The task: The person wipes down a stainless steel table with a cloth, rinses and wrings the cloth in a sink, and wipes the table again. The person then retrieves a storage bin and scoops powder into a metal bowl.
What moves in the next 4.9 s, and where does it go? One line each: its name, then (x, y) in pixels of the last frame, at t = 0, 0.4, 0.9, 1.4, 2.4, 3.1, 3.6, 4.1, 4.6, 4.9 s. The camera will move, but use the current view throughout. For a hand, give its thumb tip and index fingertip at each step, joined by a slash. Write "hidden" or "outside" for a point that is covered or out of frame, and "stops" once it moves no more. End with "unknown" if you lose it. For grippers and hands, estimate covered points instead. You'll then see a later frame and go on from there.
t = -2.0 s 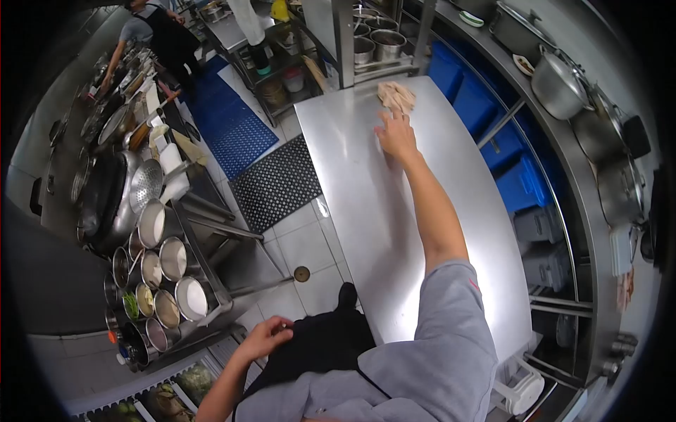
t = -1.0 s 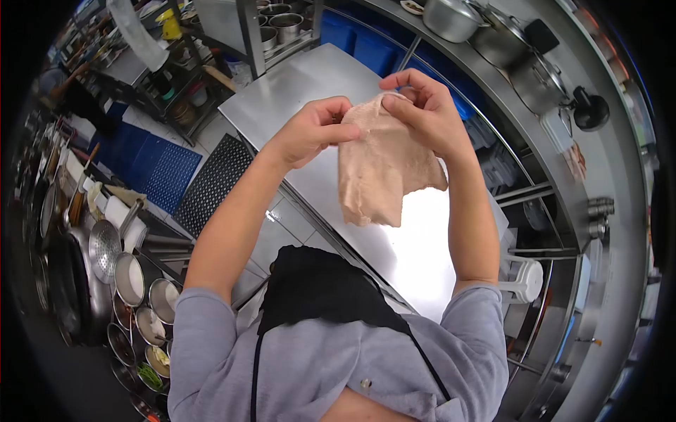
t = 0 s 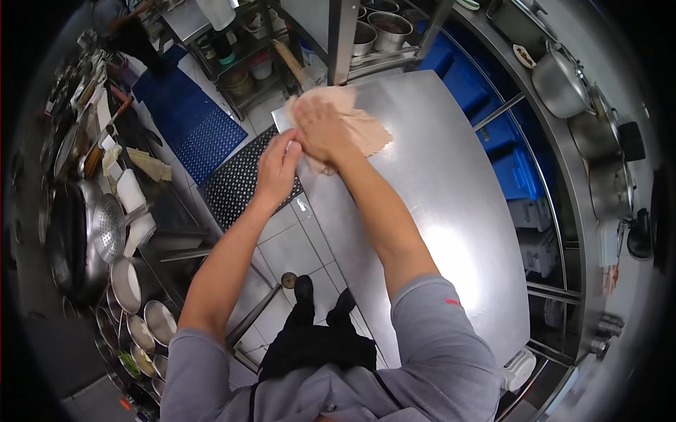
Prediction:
peach cleaning cloth: (336, 127) (355, 216) (349, 153) (425, 340) (398, 266) (388, 249) (383, 237) (383, 230) (380, 231) (382, 238)
left hand: (297, 145)/(297, 130) (343, 182)/(348, 154) (340, 123)/(347, 106) (416, 322)/(435, 302) (389, 224)/(408, 202) (361, 239)/(367, 227) (359, 212)/(362, 200) (361, 212)/(364, 198) (362, 208)/(363, 191) (365, 217)/(368, 199)
right hand: (294, 133)/(300, 107) (349, 225)/(353, 202) (342, 136)/(350, 124) (400, 343)/(425, 327) (373, 260)/(400, 233) (371, 260)/(376, 241) (371, 238)/(375, 218) (371, 222)/(378, 200) (370, 225)/(376, 202) (372, 233)/(380, 208)

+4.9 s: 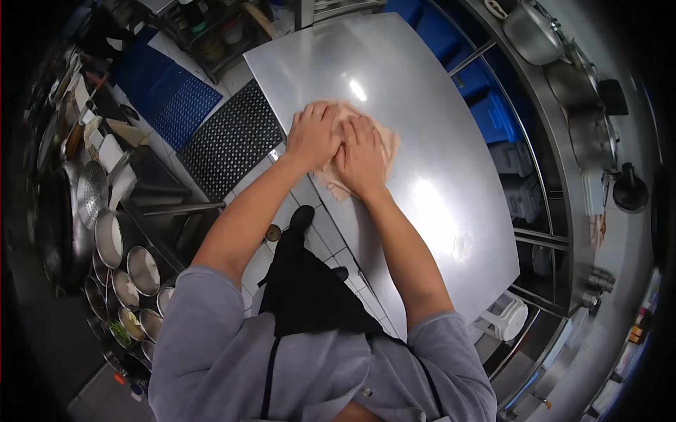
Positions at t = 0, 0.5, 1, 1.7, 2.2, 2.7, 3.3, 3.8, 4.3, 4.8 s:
peach cleaning cloth: (351, 148) (348, 141) (348, 143) (307, 97) (375, 31) (495, 177) (498, 246) (426, 333) (400, 264) (487, 231)
left hand: (333, 131)/(335, 114) (330, 122)/(331, 105) (328, 126)/(328, 109) (294, 179)/(294, 165) (342, 138)/(340, 113) (342, 139)/(342, 112) (361, 153)/(367, 129) (397, 277)/(408, 254) (336, 287)/(338, 264) (398, 258)/(407, 233)
right hand: (341, 146)/(347, 121) (337, 137)/(346, 111) (335, 138)/(343, 113) (273, 113)/(280, 81) (361, 21)/(382, 17) (494, 170)/(509, 181) (488, 231)/(501, 223) (413, 353)/(412, 336) (371, 262)/(387, 236) (493, 221)/(507, 220)

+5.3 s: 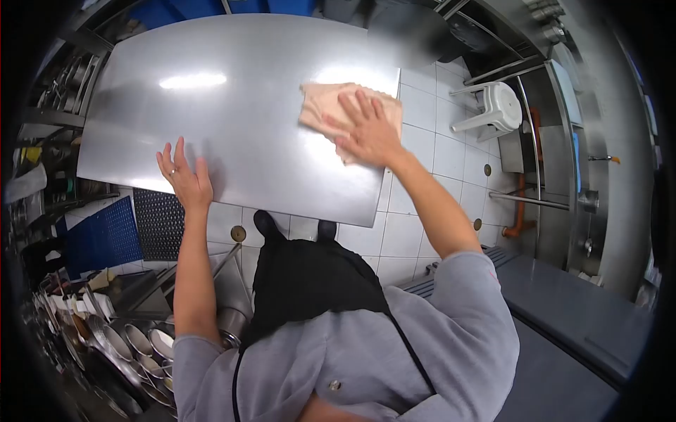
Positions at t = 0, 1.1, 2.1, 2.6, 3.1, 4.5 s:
peach cleaning cloth: (349, 118) (148, 173) (117, 152) (121, 149) (129, 144) (131, 141)
left hand: (201, 158)/(182, 140) (214, 267)/(199, 258) (205, 271)/(195, 265) (183, 254)/(173, 246) (111, 152)/(111, 147) (116, 151)/(113, 143)
right hand: (337, 141)/(326, 118) (151, 197)/(130, 187) (107, 155)/(103, 143) (116, 157)/(110, 149) (118, 142)/(113, 135) (121, 142)/(118, 135)

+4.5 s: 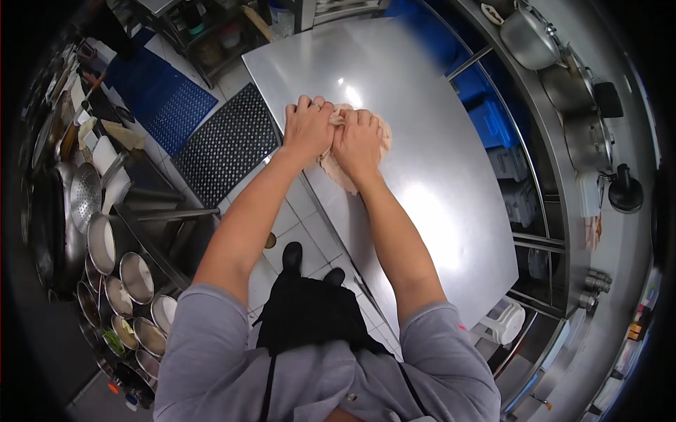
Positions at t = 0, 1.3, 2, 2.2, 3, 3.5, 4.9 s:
peach cleaning cloth: (351, 143) (354, 145) (356, 161) (328, 132) (304, 130) (384, 265) (346, 133)
left hand: (326, 125)/(330, 112) (334, 129)/(331, 117) (285, 219)/(284, 195) (268, 281)/(264, 263) (258, 290)/(259, 276) (270, 291)/(270, 281) (297, 88)/(287, 71)
right hand: (342, 128)/(345, 117) (344, 130)/(346, 119) (330, 162)/(370, 133) (292, 133)/(332, 95) (288, 157)/(283, 119) (361, 281)/(378, 250) (331, 126)/(335, 106)

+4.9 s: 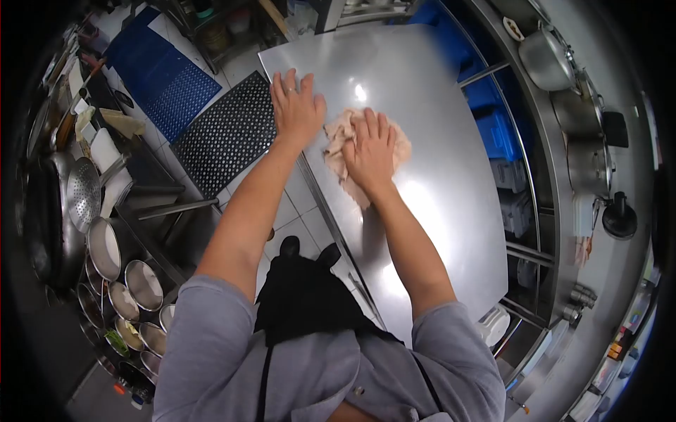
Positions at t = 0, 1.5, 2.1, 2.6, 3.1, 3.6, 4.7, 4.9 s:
peach cleaning cloth: (365, 151) (413, 45) (416, 45) (437, 76) (487, 272) (437, 285) (409, 43) (413, 41)
left hand: (318, 98)/(308, 77) (315, 92)/(296, 69) (314, 92)/(296, 68) (313, 92)/(294, 69) (314, 86)/(293, 65) (315, 91)/(294, 70) stops
right hand: (351, 142)/(356, 122) (412, 29)/(427, 28) (416, 33)/(426, 30) (439, 66)/(456, 67) (492, 265)/(502, 271) (420, 271)/(450, 268) (399, 36)/(405, 25) (402, 27)/(416, 21)

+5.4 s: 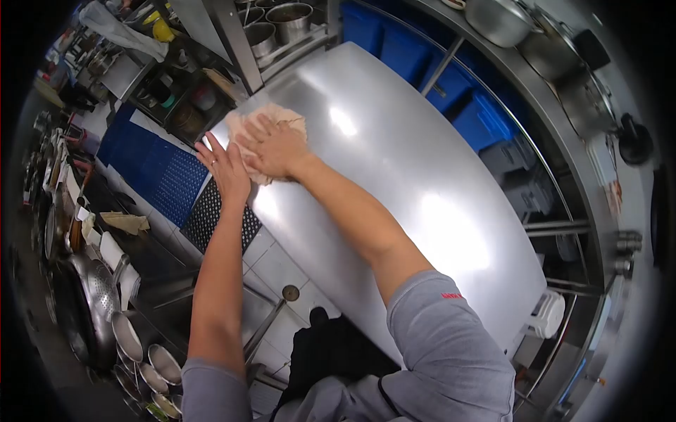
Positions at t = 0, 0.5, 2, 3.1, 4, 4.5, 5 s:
peach cleaning cloth: (266, 139) (414, 353) (303, 258) (263, 202) (508, 390) (466, 418) (520, 418)
left hand: (234, 145)/(208, 133) (317, 308)/(310, 298) (308, 384)/(298, 375) (303, 381)/(299, 375) (452, 364)/(447, 362) (491, 344)/(485, 347) (567, 371)/(564, 369)
right hand: (248, 161)/(243, 135) (403, 372)/(409, 352) (301, 261)/(272, 245) (253, 208)/(244, 189) (509, 393)/(508, 386) (476, 410)/(472, 411) (523, 418)/(522, 417)

